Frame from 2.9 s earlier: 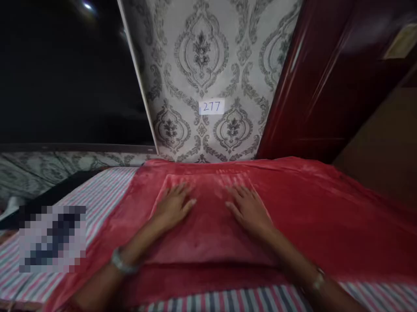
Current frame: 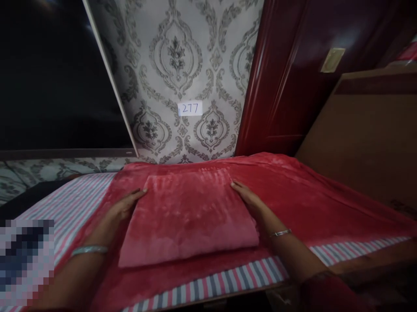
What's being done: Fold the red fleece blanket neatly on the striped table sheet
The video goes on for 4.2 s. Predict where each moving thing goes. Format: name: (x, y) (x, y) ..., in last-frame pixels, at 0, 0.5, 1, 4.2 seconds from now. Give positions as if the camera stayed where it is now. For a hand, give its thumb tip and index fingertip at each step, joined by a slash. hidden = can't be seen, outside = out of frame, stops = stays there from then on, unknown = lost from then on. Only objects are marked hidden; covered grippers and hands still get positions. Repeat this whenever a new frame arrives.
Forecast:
folded pinkish-red fleece blanket: (190, 215) (186, 190) (193, 209) (191, 221)
right hand: (231, 182)/(228, 181) (230, 162)/(227, 158) (249, 213)/(244, 207) (227, 182)/(223, 180)

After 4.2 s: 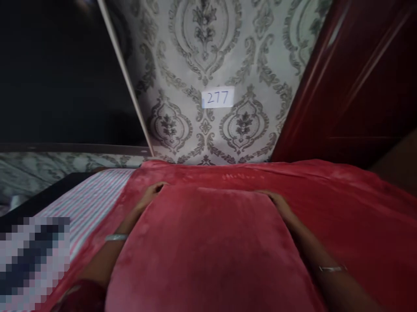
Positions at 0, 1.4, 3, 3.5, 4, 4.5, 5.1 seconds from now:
folded pinkish-red fleece blanket: (210, 251) (208, 244) (208, 211) (212, 226) stops
left hand: (170, 191)/(167, 189) (168, 190)/(165, 183) (155, 195)/(152, 174) (162, 227)/(161, 207) (156, 225)/(146, 203) (223, 226)/(217, 199) (223, 229)/(217, 202)
right hand: (261, 200)/(255, 195) (264, 199)/(255, 185) (284, 198)/(277, 168) (279, 223)/(271, 202) (285, 230)/(282, 204) (231, 218)/(233, 197) (232, 218)/(232, 199)

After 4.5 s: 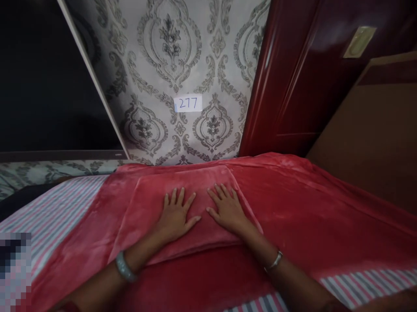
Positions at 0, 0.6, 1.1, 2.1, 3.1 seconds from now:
left hand: (199, 214)/(194, 193) (199, 217)/(194, 195) (169, 202)/(165, 184) (173, 180)/(168, 171) (182, 184)/(177, 174)
right hand: (206, 207)/(207, 189) (207, 207)/(207, 192) (188, 206)/(190, 186) (201, 179)/(200, 166) (205, 180)/(205, 171)

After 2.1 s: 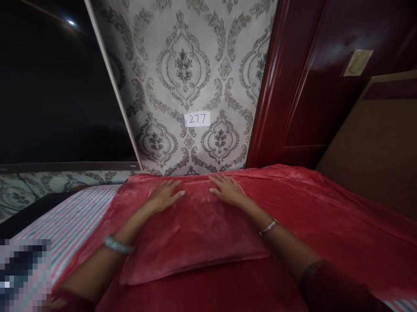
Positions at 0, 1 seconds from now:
left hand: (183, 192)/(179, 182) (191, 196)/(186, 185)

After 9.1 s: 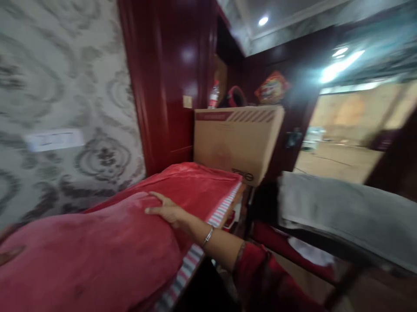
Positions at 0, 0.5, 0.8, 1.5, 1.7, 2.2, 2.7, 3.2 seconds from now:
folded pinkish-red fleece blanket: (91, 258) (247, 176) (337, 187) (342, 196) (342, 195) (328, 191) (328, 191) hidden
right hand: (142, 207)/(146, 190) (311, 149)/(308, 132) (401, 162)/(399, 153) (410, 179)/(405, 169) (411, 176)/(408, 172) (342, 186)/(330, 172) (205, 223)/(195, 213) (169, 230)/(167, 216)

